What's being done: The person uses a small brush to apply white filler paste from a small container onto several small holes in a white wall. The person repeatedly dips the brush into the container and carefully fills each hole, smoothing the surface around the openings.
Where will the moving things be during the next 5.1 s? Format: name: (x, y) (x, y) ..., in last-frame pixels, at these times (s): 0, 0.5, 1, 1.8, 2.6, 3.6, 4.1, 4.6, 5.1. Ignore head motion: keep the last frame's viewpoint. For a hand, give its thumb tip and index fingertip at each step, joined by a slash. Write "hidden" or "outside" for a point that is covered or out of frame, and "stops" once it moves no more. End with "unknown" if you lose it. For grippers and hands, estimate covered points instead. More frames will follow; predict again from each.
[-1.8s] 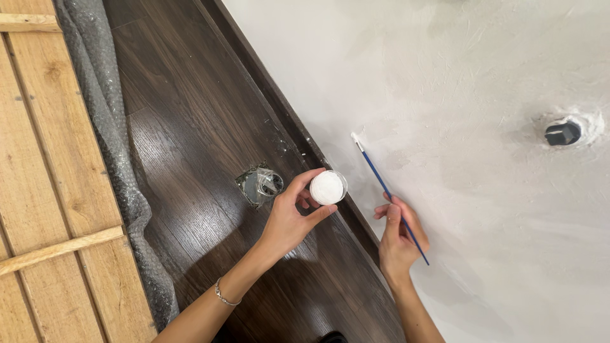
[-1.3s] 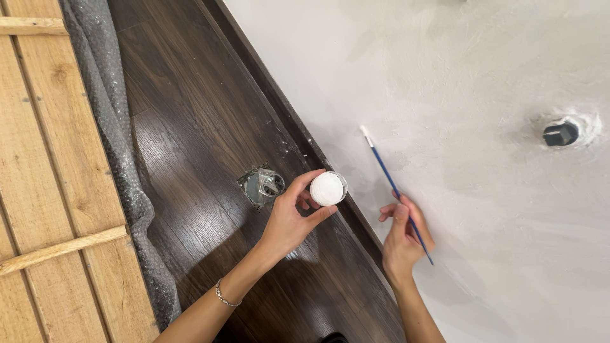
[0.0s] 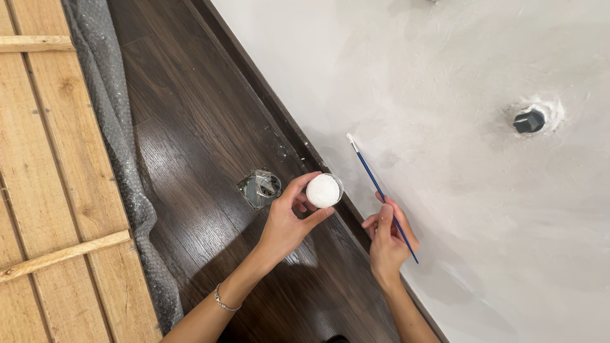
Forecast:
right hand: (390, 207)/(386, 195) (390, 210)/(387, 198) (389, 211)/(386, 200) (385, 208)/(384, 197) (398, 197)/(392, 190) (383, 208)/(381, 197) (387, 203)/(386, 193) stops

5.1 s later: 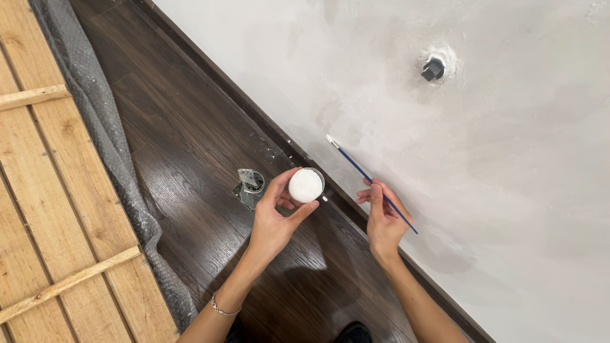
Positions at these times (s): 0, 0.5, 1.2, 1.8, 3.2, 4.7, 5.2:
thin blue-handled paintbrush: (372, 184) (377, 172) (367, 175) (374, 180) (369, 169) (390, 192) (402, 192)
right hand: (376, 186)/(373, 176) (381, 181)/(378, 170) (371, 176)/(368, 167) (378, 182)/(375, 172) (372, 175)/(368, 165) (392, 196)/(388, 187) (411, 196)/(404, 189)

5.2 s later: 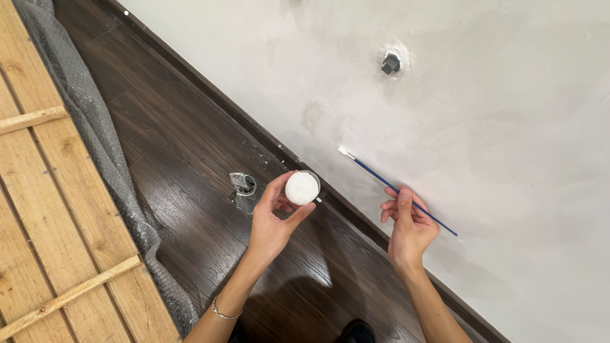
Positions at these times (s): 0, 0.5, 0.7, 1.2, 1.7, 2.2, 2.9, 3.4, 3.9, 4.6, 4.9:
small clear cup of white paste: (302, 188) (303, 189) (304, 188) (303, 188) (304, 188) (303, 188) (305, 188) (305, 188) (306, 189) (302, 193) (314, 193)
thin blue-handled paintbrush: (397, 191) (396, 195) (400, 200) (387, 193) (391, 199) (384, 190) (391, 195) (388, 197) (384, 194) (387, 213) (393, 241)
left hand: (313, 206)/(293, 173) (314, 207)/(295, 173) (314, 207)/(295, 172) (314, 207)/(294, 172) (314, 207)/(295, 172) (314, 207)/(294, 172) (315, 208)/(296, 173) (315, 207)/(296, 173) (315, 209)/(297, 174) (311, 211)/(293, 177) (322, 213)/(309, 175)
right hand: (406, 193)/(399, 187) (397, 190)/(396, 195) (400, 193)/(400, 201) (388, 186)/(389, 194) (393, 188)/(396, 204) (388, 172)/(389, 194) (388, 188)/(396, 196) (387, 185)/(392, 199) (385, 182)/(390, 197) (392, 204)/(396, 219) (378, 219)/(387, 238)

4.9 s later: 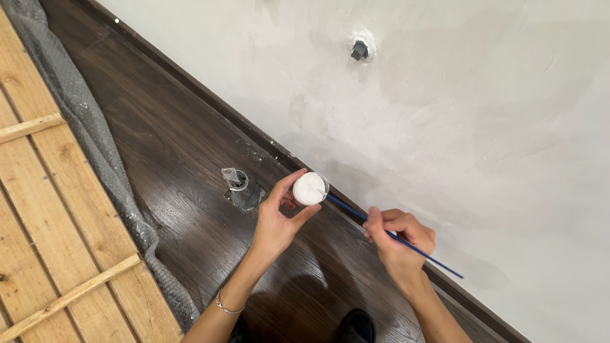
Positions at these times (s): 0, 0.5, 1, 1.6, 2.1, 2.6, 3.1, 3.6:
thin blue-handled paintbrush: (390, 233) (390, 233) (402, 223) (384, 191) (379, 194) (380, 190) (385, 187) (374, 187)
right hand: (374, 212)/(384, 231) (373, 211)/(382, 227) (390, 210)/(402, 220) (374, 185)/(383, 194) (370, 185)/(377, 192) (373, 182)/(380, 191) (375, 181)/(383, 190) (363, 178)/(371, 187)

